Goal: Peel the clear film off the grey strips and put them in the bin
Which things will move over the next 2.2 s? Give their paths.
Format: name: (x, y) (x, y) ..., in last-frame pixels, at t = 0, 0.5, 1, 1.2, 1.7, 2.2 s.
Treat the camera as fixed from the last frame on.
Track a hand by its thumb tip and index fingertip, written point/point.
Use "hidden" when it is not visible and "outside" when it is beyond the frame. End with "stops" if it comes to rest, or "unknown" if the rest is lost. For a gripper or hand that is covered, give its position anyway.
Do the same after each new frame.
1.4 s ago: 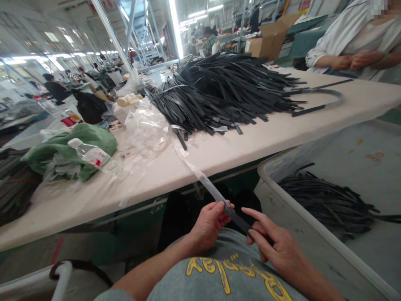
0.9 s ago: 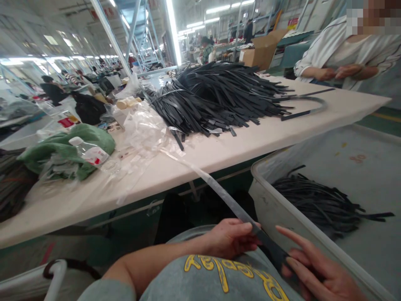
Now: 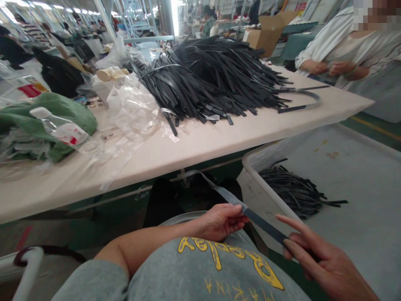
dark grey strip: (266, 227) (235, 208) (213, 196) (209, 196) (209, 194) (281, 261)
clear film sleeve: (214, 186) (195, 184) (187, 183) (186, 181) (195, 186) (208, 218)
left hand: (243, 206)/(244, 209) (212, 192)/(214, 192) (199, 187)/(201, 189) (193, 185)/(195, 185) (201, 190)/(206, 191) (202, 184)/(205, 186)
right hand: (281, 236)/(271, 214) (235, 207)/(229, 192) (217, 193)/(211, 184) (209, 208)/(200, 197) (208, 193)/(200, 195) (298, 183)/(287, 197)

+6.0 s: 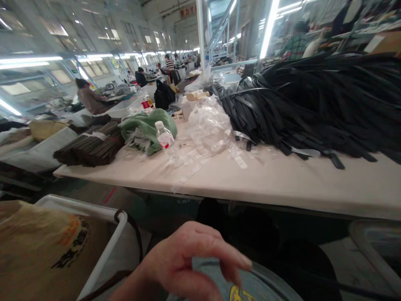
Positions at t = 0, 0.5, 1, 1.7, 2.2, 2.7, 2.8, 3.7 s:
dark grey strip: hidden hidden (317, 254) (261, 218) (312, 240) (299, 260) (302, 262) (312, 281)
clear film sleeve: (191, 173) (191, 173) (215, 175) (254, 214) (256, 190) (259, 191) (260, 191) (268, 207)

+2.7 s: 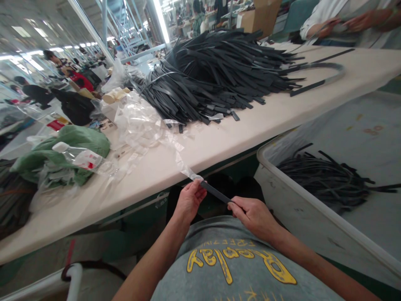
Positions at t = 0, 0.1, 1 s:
dark grey strip: (222, 197) (224, 197) (231, 205)
clear film sleeve: (182, 165) (182, 165) (189, 174)
left hand: (198, 179)/(200, 182) (198, 179)/(200, 182) (224, 200)/(227, 202)
right hand: (230, 204)/(233, 214) (231, 204)/(234, 215) (239, 203)/(230, 193)

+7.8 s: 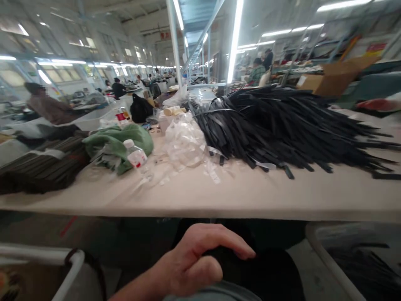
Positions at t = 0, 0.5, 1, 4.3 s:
clear film sleeve: hidden hidden (182, 174) (236, 197)
left hand: (227, 253)/(245, 248) (171, 181)/(173, 180) (174, 186)/(174, 190) (226, 201)/(227, 205)

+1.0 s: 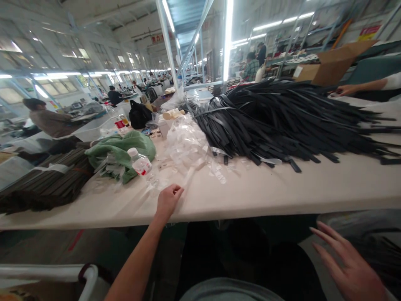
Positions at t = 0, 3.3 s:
clear film sleeve: (188, 177) (246, 197)
left hand: (182, 190)/(181, 194) (237, 202)/(238, 206)

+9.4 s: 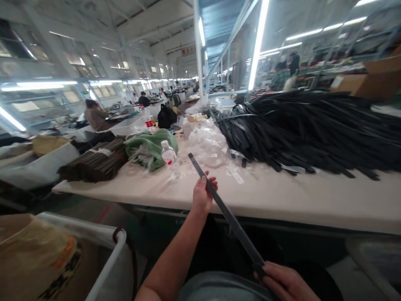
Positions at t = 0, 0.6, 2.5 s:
dark grey strip: (233, 222) (293, 293) hidden
clear film sleeve: (229, 217) (281, 280) hidden
left hand: (206, 176)/(209, 174) (277, 233)/(282, 228) (243, 190)/(245, 192)
right hand: (260, 273)/(257, 286) (296, 202)/(278, 198) (369, 295)/(351, 281)

